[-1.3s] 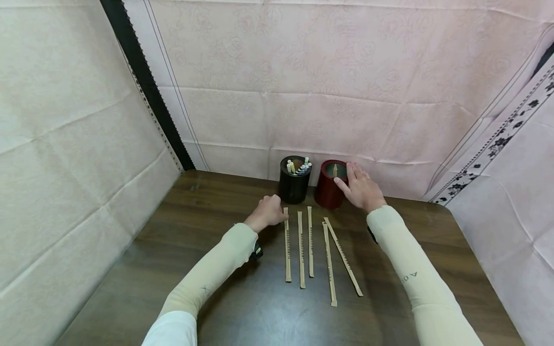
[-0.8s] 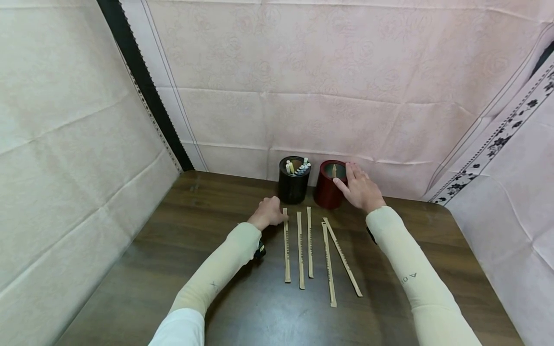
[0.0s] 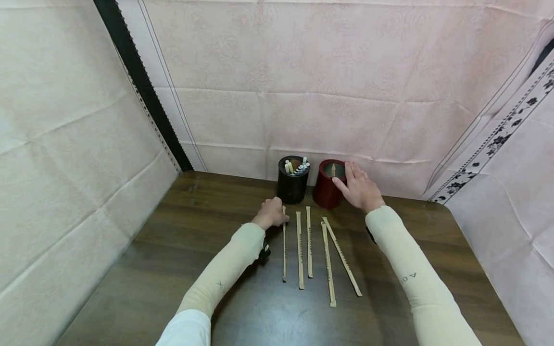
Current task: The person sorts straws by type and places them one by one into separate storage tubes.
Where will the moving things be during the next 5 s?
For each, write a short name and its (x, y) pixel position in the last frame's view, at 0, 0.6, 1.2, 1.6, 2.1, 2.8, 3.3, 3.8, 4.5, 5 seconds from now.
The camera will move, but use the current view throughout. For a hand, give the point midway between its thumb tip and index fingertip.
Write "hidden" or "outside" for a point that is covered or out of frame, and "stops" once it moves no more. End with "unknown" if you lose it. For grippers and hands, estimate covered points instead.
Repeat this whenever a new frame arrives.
straw in brown paper wrapper: (284, 244) (283, 238) (287, 225) (295, 211) (305, 186) (313, 152) (322, 143) (325, 160) (326, 170) (326, 170)
left hand: (283, 218) (282, 212) (284, 198) (296, 183) (302, 158) (306, 133) (317, 128) (324, 140) (305, 156) (293, 186)

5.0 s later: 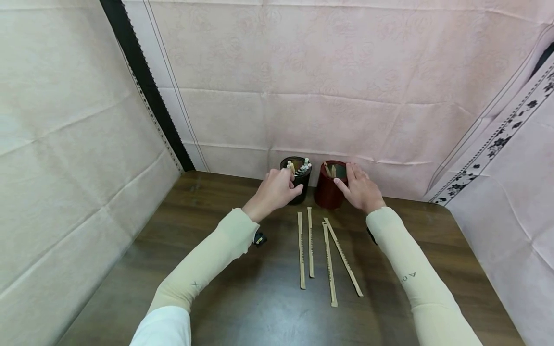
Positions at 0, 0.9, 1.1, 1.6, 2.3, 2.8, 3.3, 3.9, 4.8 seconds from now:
straw in brown paper wrapper: (301, 250) (301, 250) (301, 250) (301, 250) (300, 248) (298, 246) (294, 238) (290, 226) (294, 196)
left hand: (295, 186) (291, 223) (293, 226) (296, 225) (298, 224) (297, 222) (295, 217) (289, 205) (294, 175)

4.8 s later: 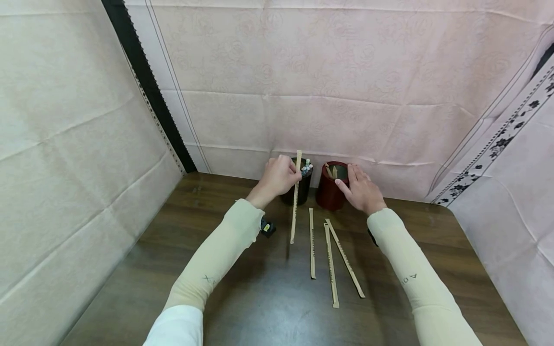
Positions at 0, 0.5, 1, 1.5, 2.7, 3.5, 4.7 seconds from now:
straw in brown paper wrapper: (295, 197) (301, 168) (308, 144) (318, 135) (327, 159) stops
left hand: (295, 175) (299, 150) (304, 131) (314, 128) (314, 156) (307, 196) (310, 220)

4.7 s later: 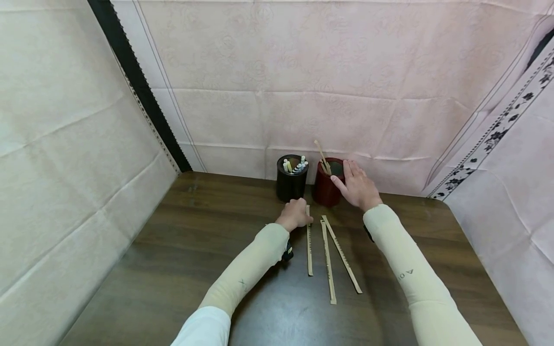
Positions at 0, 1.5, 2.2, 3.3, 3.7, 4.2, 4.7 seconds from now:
straw in brown paper wrapper: (309, 240) (305, 237) (303, 226) (308, 180) (308, 156) (306, 127) (315, 128)
left hand: (306, 218) (305, 215) (303, 206) (309, 160) (308, 139) (302, 116) (311, 119)

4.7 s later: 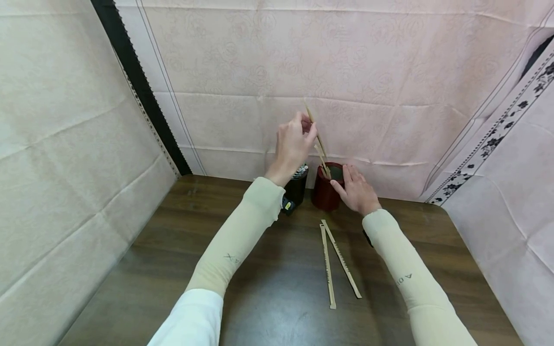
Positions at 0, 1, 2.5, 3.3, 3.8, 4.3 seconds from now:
straw in brown paper wrapper: (316, 133) (329, 170) stops
straw in brown paper wrapper: (327, 266) (327, 266) (327, 266) (327, 265) (321, 262) (312, 252)
left hand: (312, 124) (316, 147) (316, 234) (319, 242) (319, 241) (311, 230)

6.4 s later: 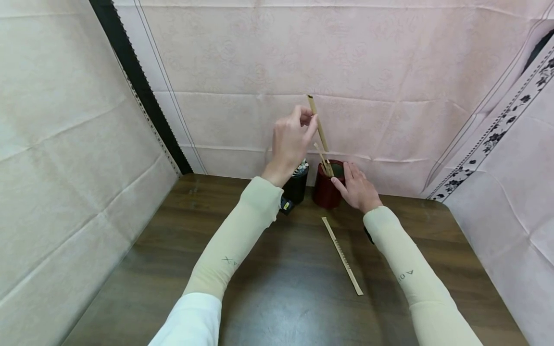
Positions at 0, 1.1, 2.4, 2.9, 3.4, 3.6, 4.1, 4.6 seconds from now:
straw in brown paper wrapper: (319, 126) (342, 174) stops
straw in brown paper wrapper: (343, 257) (343, 257) (343, 257) (343, 257) (340, 256) (336, 256) (329, 254) (316, 240)
left hand: (312, 116) (319, 151) (324, 223) (330, 230) (329, 230) (329, 230) (325, 227) (312, 214)

